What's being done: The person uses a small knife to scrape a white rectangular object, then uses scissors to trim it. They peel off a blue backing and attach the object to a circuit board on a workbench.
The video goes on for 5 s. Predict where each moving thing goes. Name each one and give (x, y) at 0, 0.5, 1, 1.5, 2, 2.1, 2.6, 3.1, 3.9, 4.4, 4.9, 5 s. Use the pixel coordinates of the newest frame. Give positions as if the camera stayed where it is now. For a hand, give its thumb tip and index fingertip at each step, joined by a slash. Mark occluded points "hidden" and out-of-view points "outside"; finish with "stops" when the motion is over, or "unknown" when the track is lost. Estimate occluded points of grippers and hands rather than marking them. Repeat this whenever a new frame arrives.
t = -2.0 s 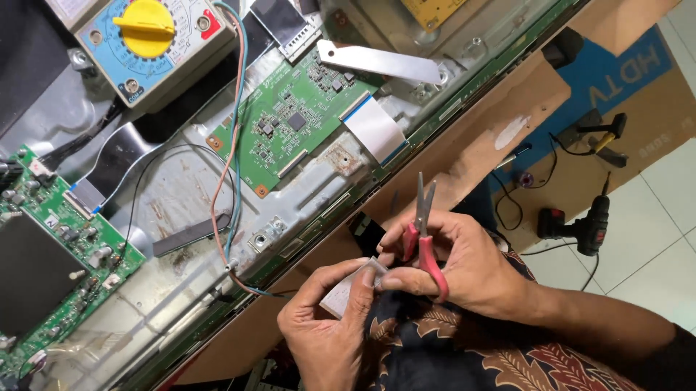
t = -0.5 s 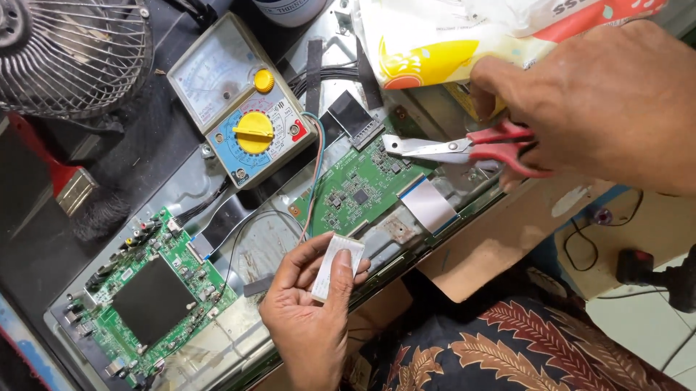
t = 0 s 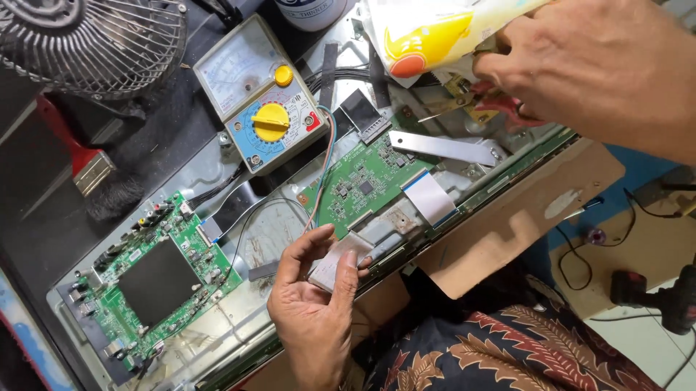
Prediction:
red-handled scissors: (478, 100) (480, 114) (464, 134) stops
white ribbon cable with blue ends: (339, 263) (344, 292) (375, 315) (375, 314) (396, 322) (397, 311) (344, 259) (374, 294) (412, 294) (426, 316) stops
left hand: (355, 256)/(330, 230) (359, 286)/(342, 268) (393, 309)/(379, 291) (392, 311)/(376, 292) (414, 368)/(392, 300) (422, 346)/(386, 298) (347, 267)/(334, 258) (363, 316)/(368, 295) (408, 324)/(415, 304) (422, 344)/(429, 328) (420, 336)/(418, 320) (419, 337)/(419, 321)
right hand: (515, 98)/(512, 58) (519, 108)/(513, 109) (421, 301)/(404, 259) (455, 238)/(481, 263) (424, 318)/(429, 314) (430, 316)/(429, 307) (395, 253)/(385, 251) (408, 269)/(410, 259) (439, 274)/(428, 245) (430, 259)/(423, 291) (430, 277)/(428, 289) (429, 280)/(428, 289)

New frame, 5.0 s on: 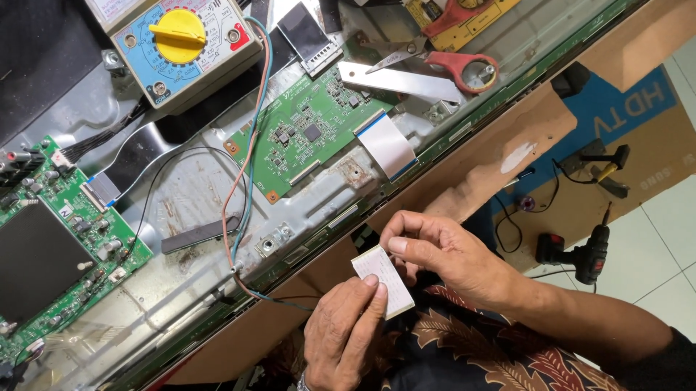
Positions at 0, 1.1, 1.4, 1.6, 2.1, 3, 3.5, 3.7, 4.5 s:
white ribbon cable with blue ends: (383, 282) (370, 274) (335, 227) (327, 223) (325, 201) stops
left hand: (380, 306)/(380, 288) (361, 292)/(368, 277) (323, 230)/(320, 222) (314, 229)/(305, 216) (333, 215)/(310, 195) stops
right hand: (390, 243)/(388, 254) (381, 266)/(387, 238) (345, 228)/(340, 211) (339, 219)/(335, 206) (410, 228)/(406, 207) (452, 232)/(450, 218) (452, 233)/(449, 219) (451, 235)/(449, 220) (444, 245)/(439, 227)

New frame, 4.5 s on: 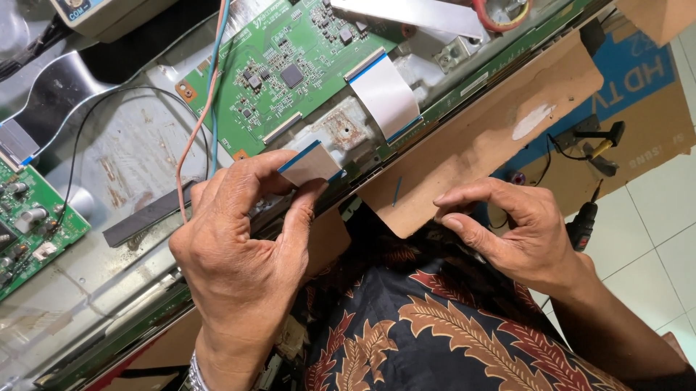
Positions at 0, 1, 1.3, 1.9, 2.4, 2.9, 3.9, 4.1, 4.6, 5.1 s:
white ribbon cable with blue ends: (311, 166) (311, 173) (311, 174) (312, 178) (314, 178) (314, 175) (310, 172) (310, 172) (362, 243) (401, 277)
left hand: (316, 183)/(290, 160) (305, 188)/(296, 162) (310, 184)/(266, 155) (320, 181)/(298, 194) (313, 178)/(302, 195) (317, 179)/(304, 184) (318, 178)/(303, 187) (319, 179)/(303, 191) (339, 223)/(341, 238) (389, 268)/(384, 281)
right hand: (446, 224)/(441, 204) (335, 181)/(347, 166) (334, 177)/(348, 162) (352, 166)/(355, 157) (357, 177)/(364, 167) (361, 183)/(368, 172) (367, 182)/(371, 170) (368, 182)/(373, 171) (399, 197)/(384, 184) (412, 224)/(390, 247)

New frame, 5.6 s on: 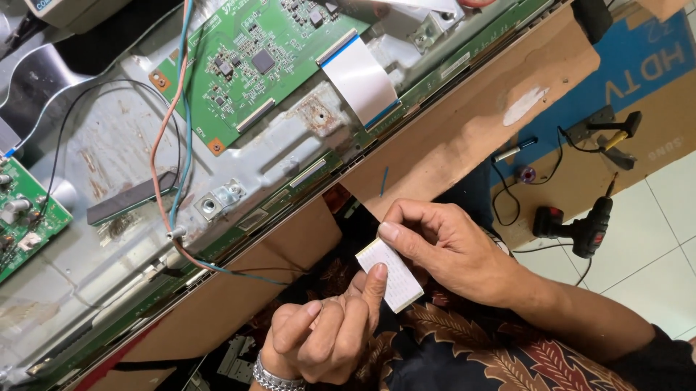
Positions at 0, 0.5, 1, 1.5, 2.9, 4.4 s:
white ribbon cable with blue ends: (389, 275) (374, 261) (360, 242) (265, 185) (283, 153) (284, 156)
left hand: (367, 273)/(382, 272) (353, 254)/(365, 257) (338, 242)/(353, 239) (285, 195)/(257, 203) (294, 170)/(269, 180) (293, 171)/(270, 179)
right hand: (381, 230)/(394, 255) (432, 194)/(444, 244) (422, 201)/(436, 247) (421, 203)/(429, 249) (415, 214)/(423, 255) (415, 217)/(421, 257)

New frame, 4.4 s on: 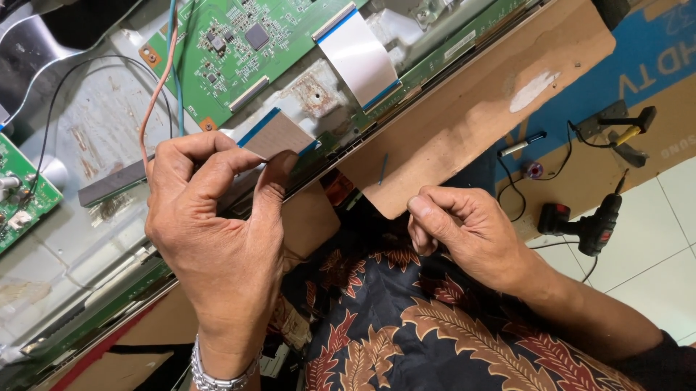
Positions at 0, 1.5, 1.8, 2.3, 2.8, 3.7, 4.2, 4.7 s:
right hand: (414, 203)/(419, 245) (314, 133)/(330, 124) (315, 131)/(311, 115) (350, 168)/(346, 157) (307, 134)/(316, 118) (310, 133)/(325, 127) (346, 150)/(348, 133) (336, 154)/(346, 134)

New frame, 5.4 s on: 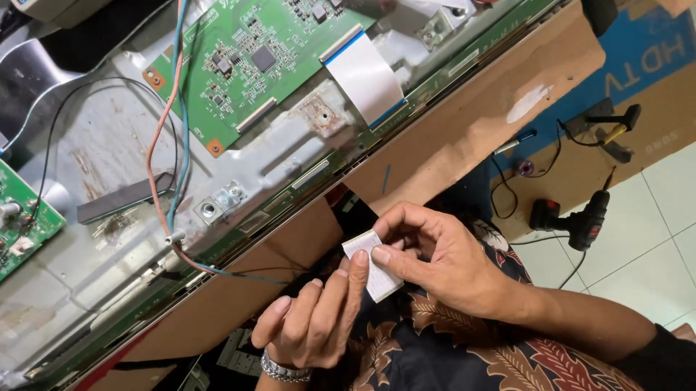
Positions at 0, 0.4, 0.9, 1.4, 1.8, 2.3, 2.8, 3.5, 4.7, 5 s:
white ribbon cable with blue ends: (373, 266) (372, 269) (372, 278) (285, 234) (218, 188) (278, 209) (347, 258) (290, 191) (288, 174) (290, 173)
left hand: (350, 263)/(360, 255) (347, 259)/(362, 262) (351, 270)/(365, 280) (298, 234)/(282, 226) (254, 209)/(219, 172) (280, 225)/(266, 227) (333, 263)/(340, 255) (305, 190)/(299, 187) (297, 179)/(275, 197) (299, 178)/(277, 196)
right hand: (375, 254)/(375, 245) (377, 254)/(375, 247) (382, 241)/(380, 245) (430, 187)/(423, 223) (408, 212)/(396, 230) (396, 222)/(375, 234) (358, 238)/(353, 227) (433, 163)/(412, 162) (434, 217)/(420, 216) (434, 217)/(420, 216)

